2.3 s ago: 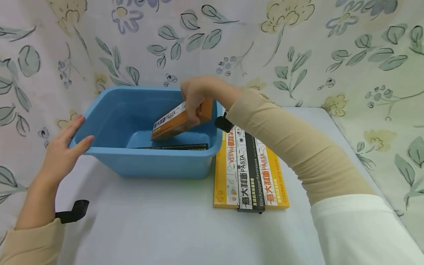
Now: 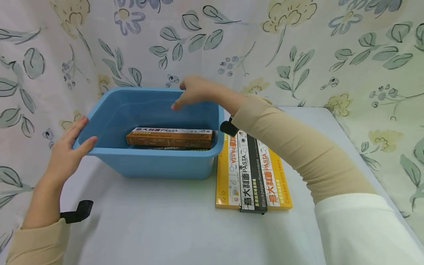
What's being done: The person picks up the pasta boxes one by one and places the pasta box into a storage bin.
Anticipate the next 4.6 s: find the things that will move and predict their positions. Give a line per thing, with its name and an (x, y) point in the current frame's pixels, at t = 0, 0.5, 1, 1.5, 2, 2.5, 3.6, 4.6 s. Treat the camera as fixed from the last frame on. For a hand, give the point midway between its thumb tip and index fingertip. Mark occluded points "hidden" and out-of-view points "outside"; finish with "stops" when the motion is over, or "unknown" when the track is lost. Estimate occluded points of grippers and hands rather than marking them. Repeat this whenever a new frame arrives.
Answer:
right hand: (175, 96) (192, 87) (211, 77) (227, 92) (239, 111) (252, 127) (278, 154) (281, 180)

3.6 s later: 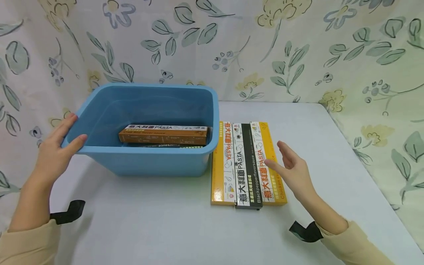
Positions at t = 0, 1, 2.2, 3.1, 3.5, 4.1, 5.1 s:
yellow pasta box: (266, 160) (266, 160) (270, 159) (273, 160) (274, 158) (280, 152) (280, 142)
right hand: (273, 150) (276, 177) (276, 184) (282, 179) (283, 176) (289, 171) (295, 162)

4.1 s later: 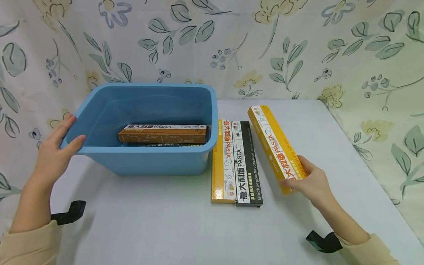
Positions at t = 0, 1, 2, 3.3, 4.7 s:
yellow pasta box: (277, 148) (277, 137) (274, 134) (262, 128) (245, 124)
right hand: (289, 168) (295, 159) (296, 159) (289, 155) (274, 144)

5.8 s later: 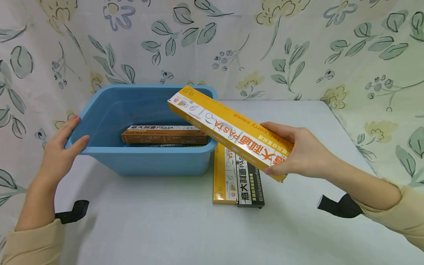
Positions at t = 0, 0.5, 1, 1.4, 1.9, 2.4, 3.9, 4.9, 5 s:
yellow pasta box: (230, 131) (222, 133) (208, 129) (198, 126) (179, 129) (170, 127) (149, 134) (150, 137) (150, 137)
right hand: (263, 146) (256, 142) (244, 135) (234, 129) (213, 128) (199, 123) (165, 132) (160, 140) (160, 140)

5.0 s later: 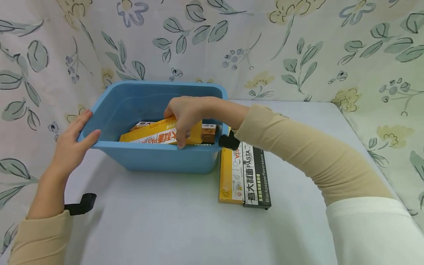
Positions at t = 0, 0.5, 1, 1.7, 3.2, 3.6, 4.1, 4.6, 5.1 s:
yellow pasta box: (160, 134) (164, 139) (170, 139) stops
right hand: (169, 137) (170, 136) (180, 115) (208, 93) unknown

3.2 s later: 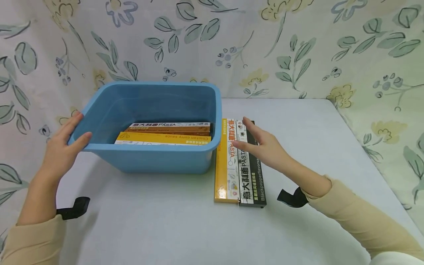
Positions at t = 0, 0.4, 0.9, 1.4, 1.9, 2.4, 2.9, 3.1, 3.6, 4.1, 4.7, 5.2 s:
black pasta box: (250, 163) (250, 163) (250, 163) (250, 163) (248, 160) (252, 160) (254, 161) (255, 160) (263, 155) (268, 147) (273, 133) (275, 125)

